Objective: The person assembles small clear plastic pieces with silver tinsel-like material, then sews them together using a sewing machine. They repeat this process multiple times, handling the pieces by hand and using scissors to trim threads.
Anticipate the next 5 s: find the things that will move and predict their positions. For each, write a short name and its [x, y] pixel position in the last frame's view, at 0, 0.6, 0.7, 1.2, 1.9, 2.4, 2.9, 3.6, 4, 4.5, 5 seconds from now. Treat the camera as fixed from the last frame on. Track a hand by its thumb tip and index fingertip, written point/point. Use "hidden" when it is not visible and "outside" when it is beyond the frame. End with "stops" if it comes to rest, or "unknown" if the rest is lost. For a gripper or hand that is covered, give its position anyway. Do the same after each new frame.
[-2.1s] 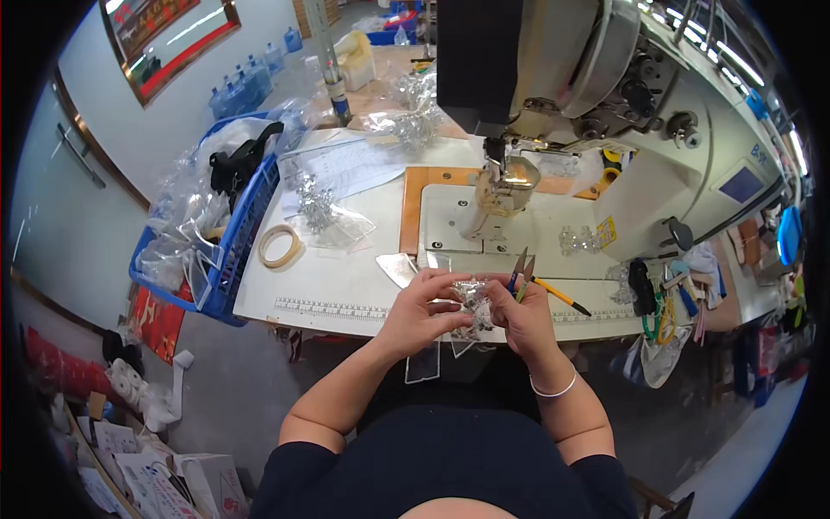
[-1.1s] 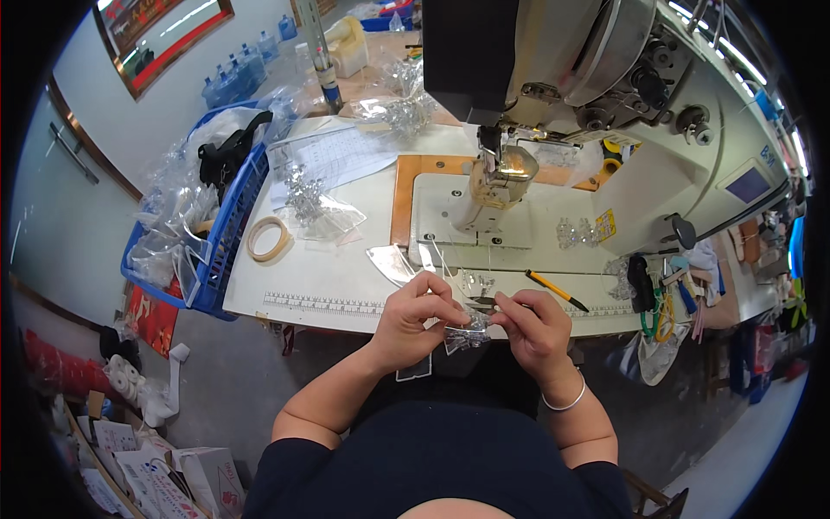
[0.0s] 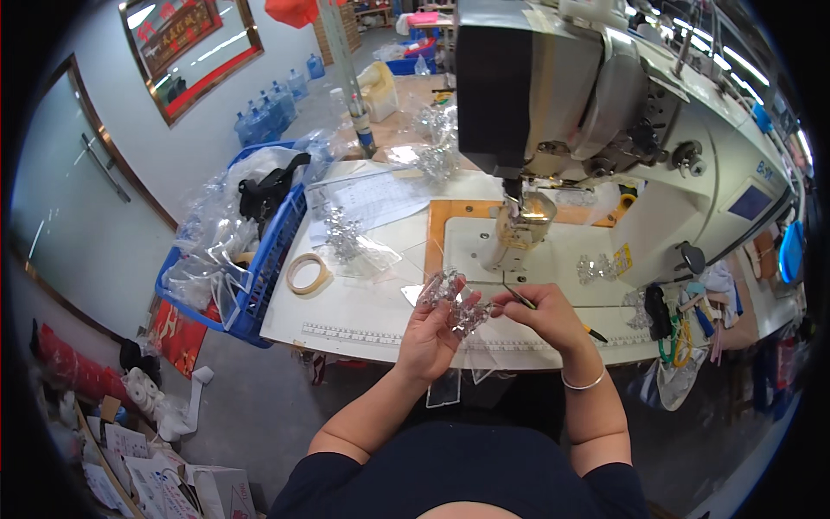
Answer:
silver rhinestone bow on clear plastic strap: [456, 302] [437, 300] [435, 295] [347, 225] [338, 224] stops
thread snips with green and blue handles: [520, 297] [514, 304] [523, 306] [568, 315] [579, 323] [602, 298] stops
clear plastic strap piece: [459, 340] [459, 340] [459, 340] [459, 340] [459, 340] [459, 340] [460, 331] [459, 328] [454, 322] [463, 325] [463, 327]
left hand: [441, 303]/[446, 274] [425, 300]/[421, 272] [427, 291]/[424, 266] [346, 219]/[341, 216] [351, 218]/[370, 217] [464, 310]/[458, 287] [465, 304]/[462, 286] [463, 339]/[454, 314] [464, 329]/[451, 293] [460, 303]/[459, 287] [423, 334]/[432, 323]
right hand: [500, 313]/[496, 303] [497, 317]/[494, 315] [507, 316]/[505, 313] [554, 321]/[550, 319] [568, 326]/[565, 323] [597, 306]/[611, 294] [485, 321]/[484, 303] [462, 313]/[470, 296] [462, 304]/[460, 303] [473, 306]/[467, 298] [469, 298]/[471, 292]

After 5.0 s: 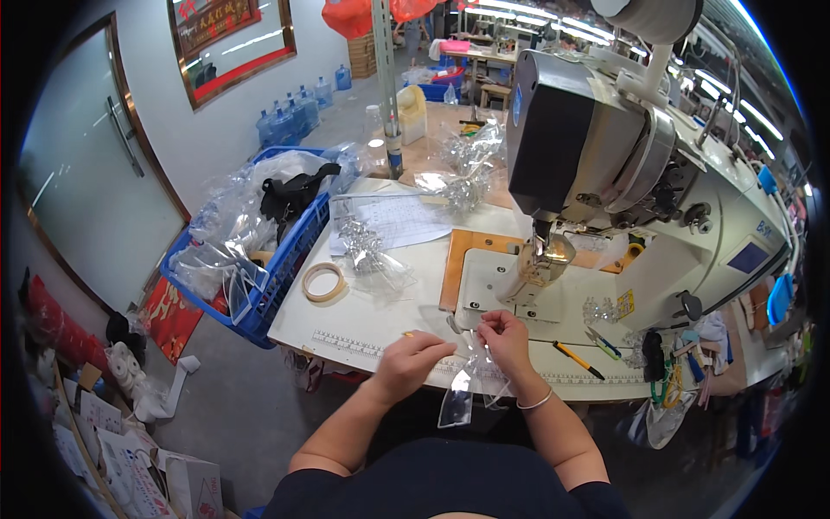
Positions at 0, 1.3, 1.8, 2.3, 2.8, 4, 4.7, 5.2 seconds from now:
silver rhinestone bow ornament: [602, 310] [596, 314] [502, 332] [499, 350] [494, 342] stops
left hand: [440, 354]/[451, 344] [447, 324]/[452, 313] [468, 338]/[475, 335] [478, 351]/[484, 350] [478, 348]/[479, 343] [480, 348]/[476, 338] [485, 341]/[479, 328] [483, 347]/[478, 324]
right hand: [480, 326]/[482, 321] [604, 317]/[601, 303] [506, 360]/[510, 330] [496, 354]/[494, 341] [489, 345]/[491, 325] [492, 348]/[498, 338] [499, 339]/[499, 329] [498, 342]/[498, 333]

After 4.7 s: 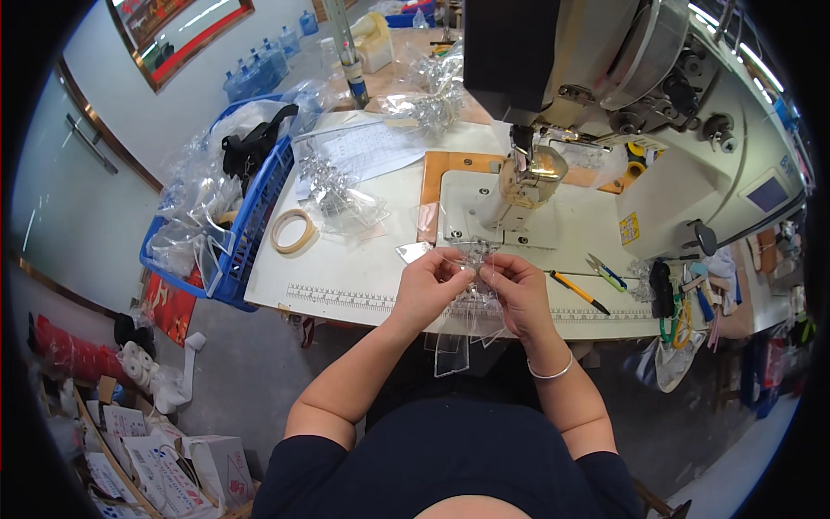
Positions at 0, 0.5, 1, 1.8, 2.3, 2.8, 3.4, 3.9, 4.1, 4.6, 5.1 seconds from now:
silver rhinestone bow ornament: [475, 275] [477, 279] [475, 274] [472, 265] [469, 267] [473, 272] [484, 277] [488, 286] [490, 289] [510, 286] [521, 275]
clear plastic strap piece: [464, 283] [463, 283] [465, 285] [468, 273] [465, 278] [467, 288] [472, 293] [475, 302] [476, 303] [495, 303] [502, 293]
left hand: [469, 276]/[463, 261] [467, 284]/[460, 257] [471, 281]/[467, 272] [466, 271]/[464, 268] [467, 274]/[463, 266] [474, 277]/[467, 273] [480, 284]/[471, 280] [487, 296]/[476, 290] [491, 293]/[478, 288] [512, 301]/[509, 279] [520, 286]/[527, 264]
right hand: [485, 273]/[484, 261] [484, 278]/[483, 267] [489, 270]/[485, 263] [483, 259]/[484, 263] [475, 243]/[479, 247] [474, 273]/[483, 271] [485, 289]/[497, 270] [489, 297]/[493, 286] [492, 289]/[498, 280] [523, 291]/[524, 287] [543, 272]/[539, 270]

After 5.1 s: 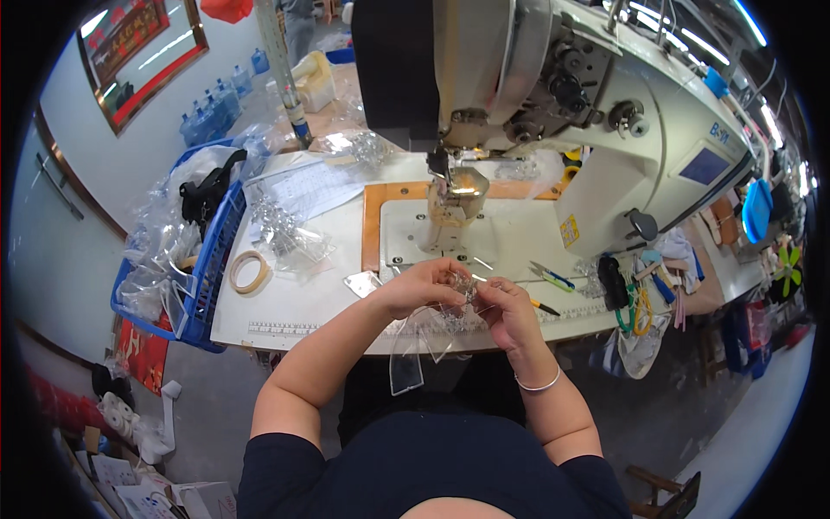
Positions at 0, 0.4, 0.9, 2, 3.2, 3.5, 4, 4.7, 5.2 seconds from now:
silver rhinestone bow ornament: [463, 289] [453, 253] [447, 279] [475, 295] [445, 202] [449, 201] [444, 198] stops
clear plastic strap piece: [446, 309] [435, 274] [436, 300] [454, 313] [421, 204] stops
left hand: [462, 300]/[468, 279] [449, 270]/[444, 244] [446, 293]/[444, 279] [471, 295]/[463, 289] [437, 198]/[432, 195] [439, 196]/[439, 187] [444, 191]/[448, 173] [441, 194]/[447, 165] [439, 189]/[454, 153]
right hand: [484, 284]/[480, 283] [465, 255]/[467, 254] [461, 271]/[460, 267] [493, 286]/[490, 287] [461, 204]/[461, 200] [477, 189]/[482, 197] [475, 187]/[483, 191] [476, 182]/[484, 188] [474, 180]/[484, 182]

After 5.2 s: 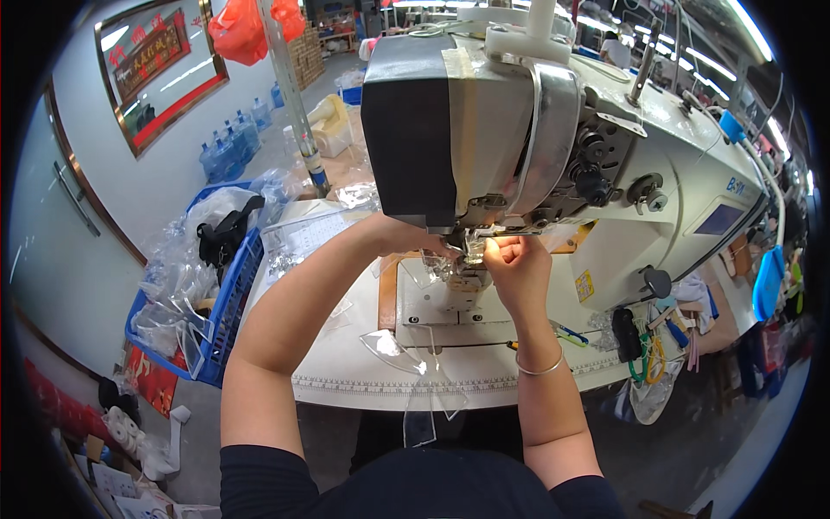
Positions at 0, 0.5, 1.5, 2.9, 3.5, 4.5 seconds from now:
thread snips with green and blue handles: [569, 333] [569, 333] hidden [533, 361] [454, 406] [503, 338]
silver rhinestone bow ornament: [456, 263] [391, 228] [423, 351] [425, 355] [418, 394] [425, 356]
clear plastic strap piece: [440, 265] [393, 243] [419, 360] [422, 363] [409, 413] [422, 375]
yellow and black pen: [514, 345] [529, 353] [522, 254] stops
left hand: [455, 254]/[470, 216] [404, 233]/[401, 237] [414, 358]/[408, 361] [425, 359]/[418, 357] [402, 375]/[397, 382] [419, 366]/[422, 367]
right hand: [490, 245]/[500, 247] [537, 361]/[543, 350] [540, 344]/[543, 326] [542, 330]/[529, 327] [459, 412]/[449, 398] [474, 355]/[473, 321]

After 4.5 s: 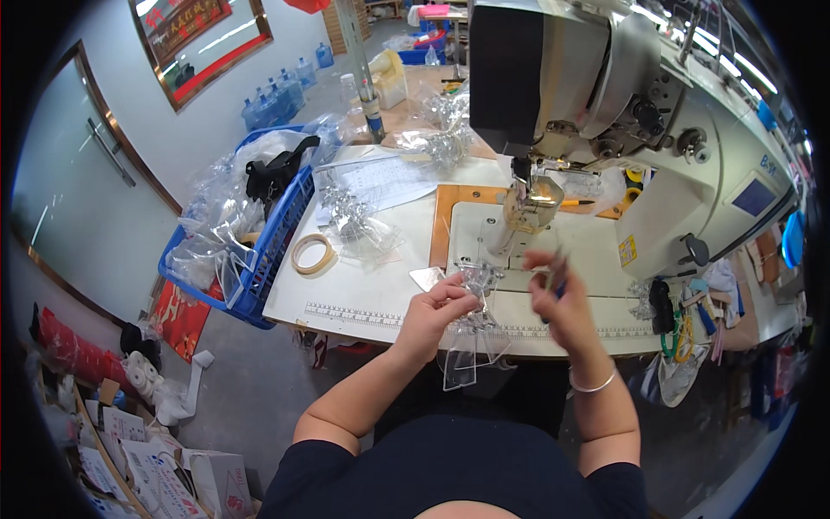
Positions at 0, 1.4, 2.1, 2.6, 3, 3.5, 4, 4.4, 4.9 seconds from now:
thread snips with green and blue handles: [558, 272] [537, 276] [536, 285] [533, 288] [534, 292] [534, 297] [524, 302] [522, 302] [526, 293]
silver rhinestone bow ornament: [476, 292] [471, 280] [467, 274] [467, 272] [478, 277] [470, 273] [464, 276] stops
clear plastic strap piece: [471, 311] [462, 286] [457, 285] [459, 283] [470, 283] [464, 278] [458, 281] stops
left hand: [469, 302]/[471, 303] [446, 276]/[472, 267] [457, 274]/[471, 268] [458, 270]/[473, 260] [461, 283]/[476, 254] [465, 270]/[466, 252] [459, 271]/[456, 255] [458, 270]/[453, 252] [460, 270]/[450, 250]
right hand: [527, 290]/[528, 257] [504, 279]/[507, 281] [502, 283]/[503, 286] [497, 290]/[502, 280] [513, 310]/[507, 311] [507, 294]/[528, 269] [512, 279]/[510, 269] [502, 286]/[507, 268] [495, 291]/[507, 273]

